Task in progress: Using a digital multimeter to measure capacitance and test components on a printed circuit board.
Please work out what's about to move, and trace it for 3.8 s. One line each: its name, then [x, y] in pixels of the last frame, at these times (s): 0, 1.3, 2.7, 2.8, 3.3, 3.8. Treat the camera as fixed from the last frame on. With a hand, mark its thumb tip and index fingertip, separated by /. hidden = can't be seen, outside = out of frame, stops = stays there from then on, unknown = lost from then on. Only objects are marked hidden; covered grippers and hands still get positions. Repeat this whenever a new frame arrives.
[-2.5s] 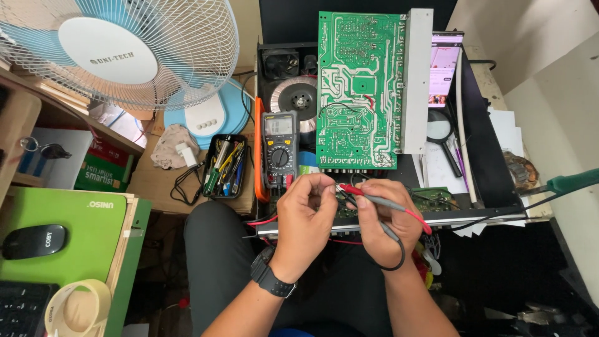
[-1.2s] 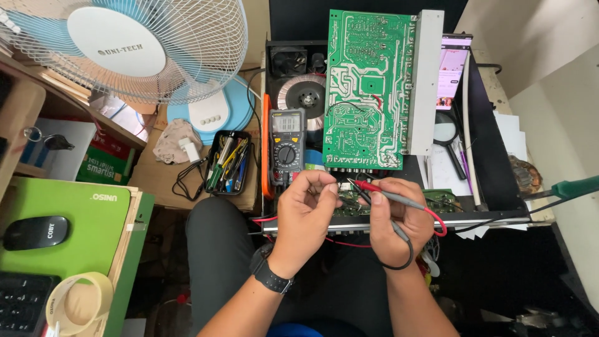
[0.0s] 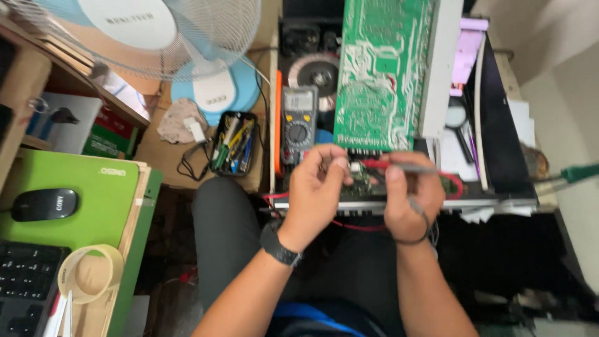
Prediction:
red and black multimeter test probes: [397, 171] [464, 257] hidden hidden hidden hidden
tiny electronic component: [347, 158] [364, 171] [360, 168] [360, 166] [361, 160] [366, 159]
left hand: [340, 161]/[345, 156] [356, 169]/[361, 168] [355, 168]/[356, 163] [354, 167]/[356, 162] [359, 165]/[359, 162] [364, 165]/[363, 163]
right hand: [395, 165]/[394, 158] [444, 255]/[436, 244] [408, 199]/[403, 190] [390, 172]/[384, 165] [368, 163]/[364, 164] [374, 161]/[372, 165]

